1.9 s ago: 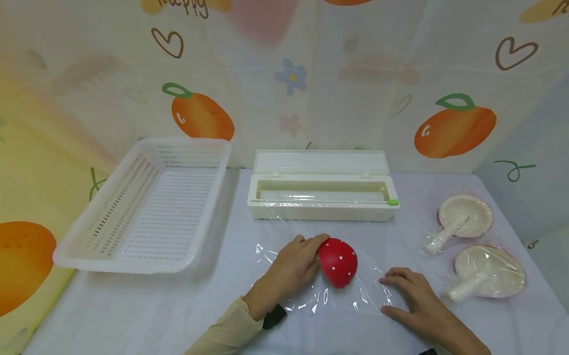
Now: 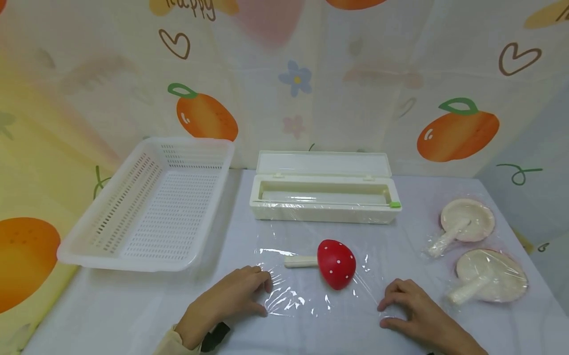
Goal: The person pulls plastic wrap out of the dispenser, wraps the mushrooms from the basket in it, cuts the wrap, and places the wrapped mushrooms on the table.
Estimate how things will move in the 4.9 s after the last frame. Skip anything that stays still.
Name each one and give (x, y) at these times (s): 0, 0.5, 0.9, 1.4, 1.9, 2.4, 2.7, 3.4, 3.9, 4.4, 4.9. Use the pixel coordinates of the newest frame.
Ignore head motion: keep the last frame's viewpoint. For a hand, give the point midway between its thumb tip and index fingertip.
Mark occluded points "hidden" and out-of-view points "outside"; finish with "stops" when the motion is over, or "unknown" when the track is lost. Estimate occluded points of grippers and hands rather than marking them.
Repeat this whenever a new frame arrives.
red-capped toy mushroom: (331, 263) (331, 263) (331, 263) (330, 248) (330, 239) (327, 231) (328, 230) (328, 242) (327, 239) (332, 235) (332, 226)
clear plastic wrap sheet: (317, 276) (318, 275) (317, 266) (319, 249) (320, 237) (320, 228) (321, 225) (319, 234) (319, 235) (322, 232) (319, 223)
left hand: (262, 304) (257, 299) (260, 278) (261, 256) (266, 231) (271, 211) (276, 210) (293, 234) (295, 245) (296, 246) (295, 233)
right hand: (372, 317) (375, 307) (376, 296) (382, 276) (380, 248) (372, 231) (366, 223) (342, 232) (337, 242) (342, 240) (342, 234)

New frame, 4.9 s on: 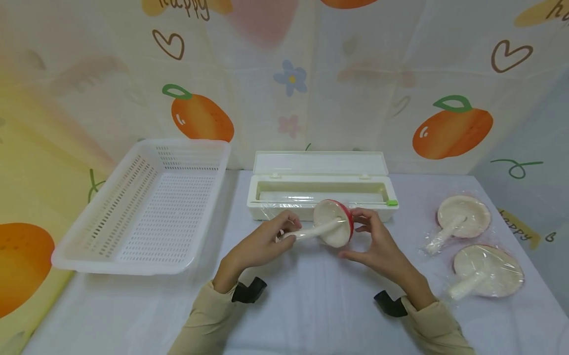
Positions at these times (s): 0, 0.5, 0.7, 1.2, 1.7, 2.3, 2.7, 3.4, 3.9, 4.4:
red-capped toy mushroom: (330, 225) (334, 225) (335, 224) (334, 226) (337, 215) (340, 195) (344, 190) (350, 201) (348, 218) (348, 232)
clear plastic wrap sheet: (317, 223) (319, 223) (319, 222) (319, 222) (322, 214) (325, 196) (329, 190) (334, 198) (330, 212) (328, 225)
left hand: (292, 233) (298, 233) (297, 236) (296, 234) (298, 222) (299, 203) (300, 196) (302, 205) (296, 224) (292, 232)
right hand: (340, 233) (336, 229) (336, 228) (335, 229) (338, 215) (341, 195) (343, 189) (347, 198) (349, 215) (349, 228)

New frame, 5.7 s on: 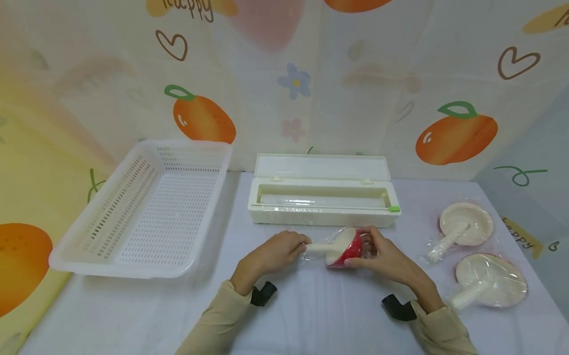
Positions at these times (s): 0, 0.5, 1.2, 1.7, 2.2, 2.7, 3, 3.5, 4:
red-capped toy mushroom: (340, 248) (339, 251) (337, 265) stops
clear plastic wrap sheet: (327, 241) (326, 243) (326, 256) stops
left hand: (302, 247) (300, 244) (296, 255) (301, 256) (315, 241) (333, 216) (353, 207) (379, 199) (390, 205)
right hand: (345, 245) (350, 243) (381, 218) (384, 210) stops

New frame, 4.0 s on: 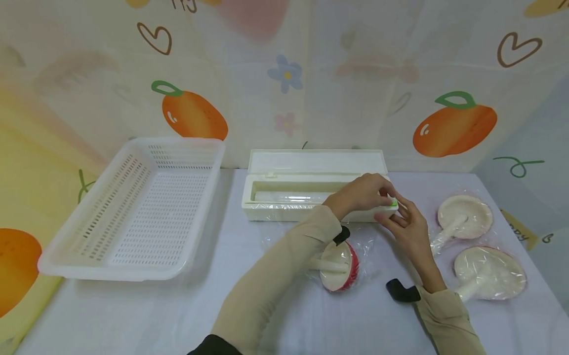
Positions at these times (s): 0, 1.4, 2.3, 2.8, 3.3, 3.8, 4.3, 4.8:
green slide cutter: (393, 203) (357, 203) (313, 203) (292, 203) (286, 203) (270, 202) (250, 203) (266, 202)
left hand: (387, 200) (350, 204) (308, 204) (285, 204) (279, 205) (262, 204) (243, 203) (259, 204)

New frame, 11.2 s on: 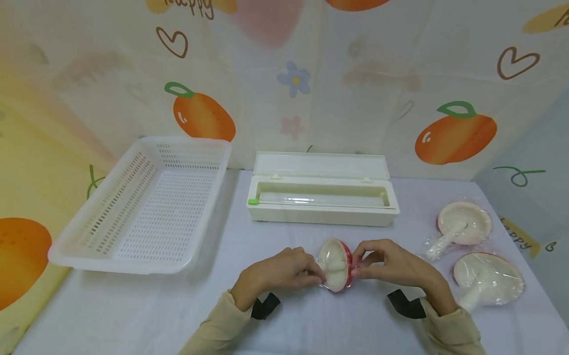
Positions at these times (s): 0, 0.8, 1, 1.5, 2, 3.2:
red-capped toy mushroom: (333, 265) (333, 271) (332, 267) (333, 258) (338, 246) (343, 268)
clear plastic wrap sheet: (330, 265) (329, 270) (328, 266) (328, 258) (331, 249) (331, 269)
left hand: (316, 281) (302, 272) (301, 269) (305, 262) (306, 252) (293, 269)
right hand: (347, 267) (345, 272) (343, 271) (345, 258) (349, 246) (358, 265)

